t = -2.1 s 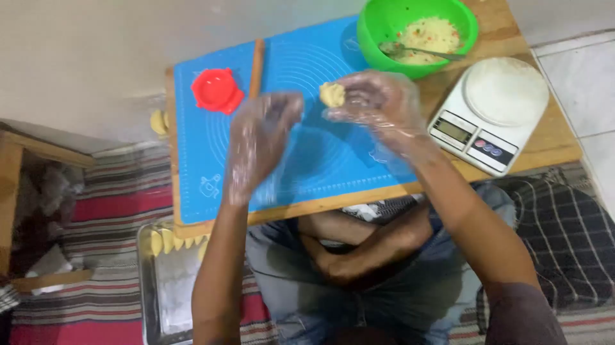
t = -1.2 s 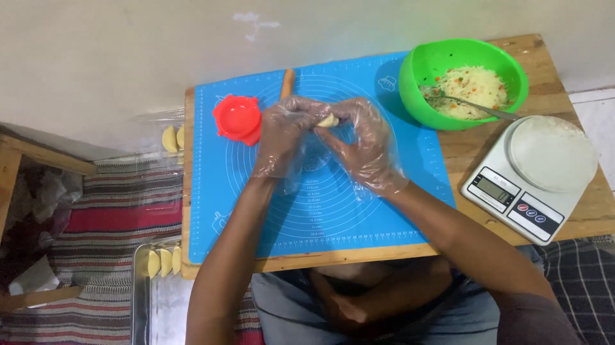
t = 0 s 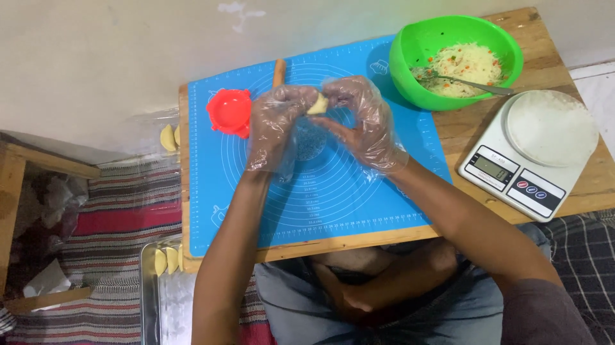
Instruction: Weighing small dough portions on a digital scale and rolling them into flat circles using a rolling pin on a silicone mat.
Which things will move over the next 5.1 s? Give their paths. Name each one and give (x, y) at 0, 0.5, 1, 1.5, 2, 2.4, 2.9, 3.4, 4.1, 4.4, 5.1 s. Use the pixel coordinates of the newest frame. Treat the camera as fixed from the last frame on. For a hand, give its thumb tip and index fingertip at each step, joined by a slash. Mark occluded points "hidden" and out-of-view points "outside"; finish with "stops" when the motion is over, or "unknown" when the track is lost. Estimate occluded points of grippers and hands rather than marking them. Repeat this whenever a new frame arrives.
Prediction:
left hand: (313, 97)/(314, 98) (326, 98)/(316, 111) (303, 82)/(297, 122) (312, 90)/(315, 96) (327, 96)/(327, 96) (311, 90)/(322, 91) (313, 93)/(318, 96) (334, 97)/(334, 104) (334, 101)/(333, 107) (308, 89)/(299, 122) (308, 87)/(303, 117)
right hand: (311, 118)/(325, 87) (327, 107)/(323, 97) (316, 117)/(320, 100) (314, 115)/(327, 84) (321, 110)/(331, 85) (318, 111)/(326, 87) (319, 109)/(328, 81) (324, 103)/(332, 86) (319, 109)/(323, 100) (314, 114)/(327, 94) (318, 119)/(332, 86)

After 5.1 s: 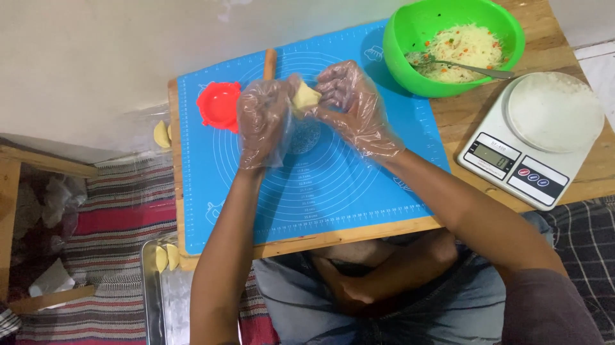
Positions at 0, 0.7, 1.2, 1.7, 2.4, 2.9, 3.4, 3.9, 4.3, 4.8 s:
small piece of pale yellow dough: (306, 96) (304, 94) (305, 100) (311, 98) (304, 102) (299, 100) (307, 95) (306, 82) (296, 84) (313, 91)
left hand: (296, 79)/(292, 112) (290, 77)/(280, 112) (302, 88)/(308, 98) (312, 90)/(297, 86) (301, 86)/(306, 76) (283, 75)/(273, 93) (305, 95)/(302, 75) (301, 86)/(310, 87) (292, 77)/(288, 112) (288, 80)/(290, 85)
right hand: (308, 113)/(322, 77) (304, 109)/(319, 72) (308, 105)/(317, 78) (310, 105)/(324, 72) (304, 116)/(312, 83) (312, 107)/(315, 90) (313, 93)/(310, 92) (318, 85)/(313, 81) (312, 88)/(315, 69) (311, 100)/(312, 81)

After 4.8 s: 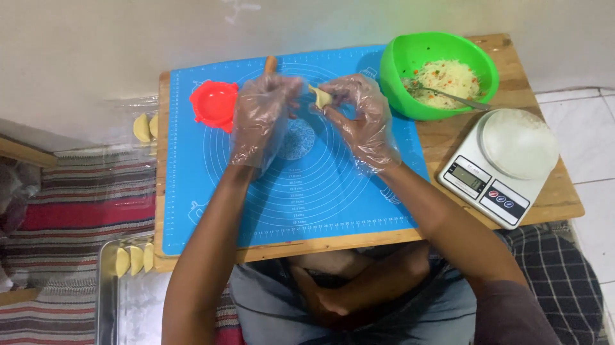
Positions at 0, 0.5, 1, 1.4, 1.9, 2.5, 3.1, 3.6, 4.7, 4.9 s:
small piece of pale yellow dough: (321, 97) (306, 94) (317, 91) (315, 95) (323, 91) (324, 95) (328, 94) (317, 90) stops
left hand: (302, 82)/(300, 88) (302, 91)/(304, 80) (321, 99)/(322, 99) (312, 89)/(310, 97) (318, 99)/(317, 86) (325, 105)/(329, 101) (323, 101)/(322, 93) (303, 75)/(319, 86) (319, 91)/(316, 74) (306, 82)/(312, 74)
right hand: (318, 105)/(322, 87) (310, 111)/(317, 83) (316, 99)/(318, 90) (327, 84)/(321, 86) (326, 87)/(325, 84) (328, 84)/(329, 91) (333, 84)/(336, 84) (330, 95)/(324, 87) (327, 88)/(323, 80) (331, 90)/(325, 86)

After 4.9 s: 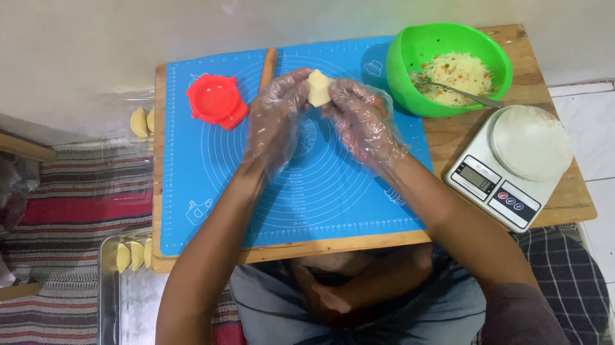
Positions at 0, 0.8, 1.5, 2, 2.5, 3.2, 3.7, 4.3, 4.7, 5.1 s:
left hand: (306, 82)/(312, 72) (308, 80)/(300, 62) (305, 80)/(319, 83) (320, 82)/(327, 91) (316, 88)/(320, 107) (315, 86)/(320, 99) (306, 79)/(318, 77) (308, 79)/(323, 84) (317, 89)/(289, 72) (312, 86)/(317, 90)
right hand: (332, 89)/(325, 85) (332, 89)/(328, 87) (336, 86)/(331, 87) (333, 86)/(326, 85) (335, 84)/(328, 88) (333, 84)/(325, 82) (339, 82)/(337, 79) (339, 82)/(330, 82) (337, 82)/(338, 74) (316, 98)/(328, 69)

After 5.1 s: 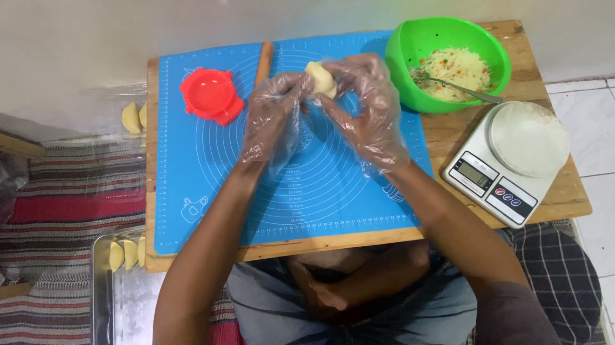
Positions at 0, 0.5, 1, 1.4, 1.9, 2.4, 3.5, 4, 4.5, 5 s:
small piece of pale yellow dough: (321, 80) (321, 88) (312, 91) (326, 89) (317, 93) (311, 90) (317, 90) (312, 93) stops
left hand: (311, 80)/(316, 84) (314, 83)/(325, 69) (306, 78)/(309, 67) (324, 94)/(325, 92) (309, 85)/(311, 78) (306, 84)/(307, 86) (314, 99)/(319, 89) (305, 87)/(306, 77) (308, 90)/(308, 78) (307, 81)/(313, 79)
right hand: (314, 92)/(327, 62) (318, 97)/(324, 76) (310, 105)/(314, 70) (314, 95)/(323, 79) (311, 101)/(317, 75) (310, 107)/(315, 71) (314, 101)/(321, 78) (315, 103)/(319, 78) stops

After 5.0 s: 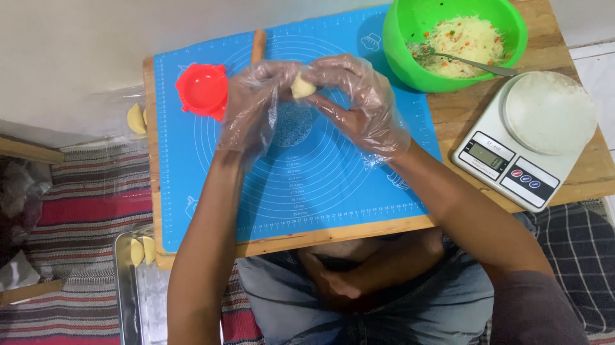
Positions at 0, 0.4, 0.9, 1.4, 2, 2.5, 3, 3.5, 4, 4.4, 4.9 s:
small piece of pale yellow dough: (303, 86) (308, 81) (302, 78) (307, 76) (301, 86) (306, 79) (309, 77) (303, 74) (303, 71) (309, 82) (308, 74)
right hand: (307, 95)/(306, 70) (308, 90)/(316, 65) (300, 100)/(308, 60) (308, 93)/(313, 61) (307, 88)/(305, 66) (301, 92)/(307, 60) (306, 90)/(312, 63) (308, 85)/(307, 62) (301, 93)/(312, 51) (306, 84)/(308, 65) (304, 86)/(309, 61)

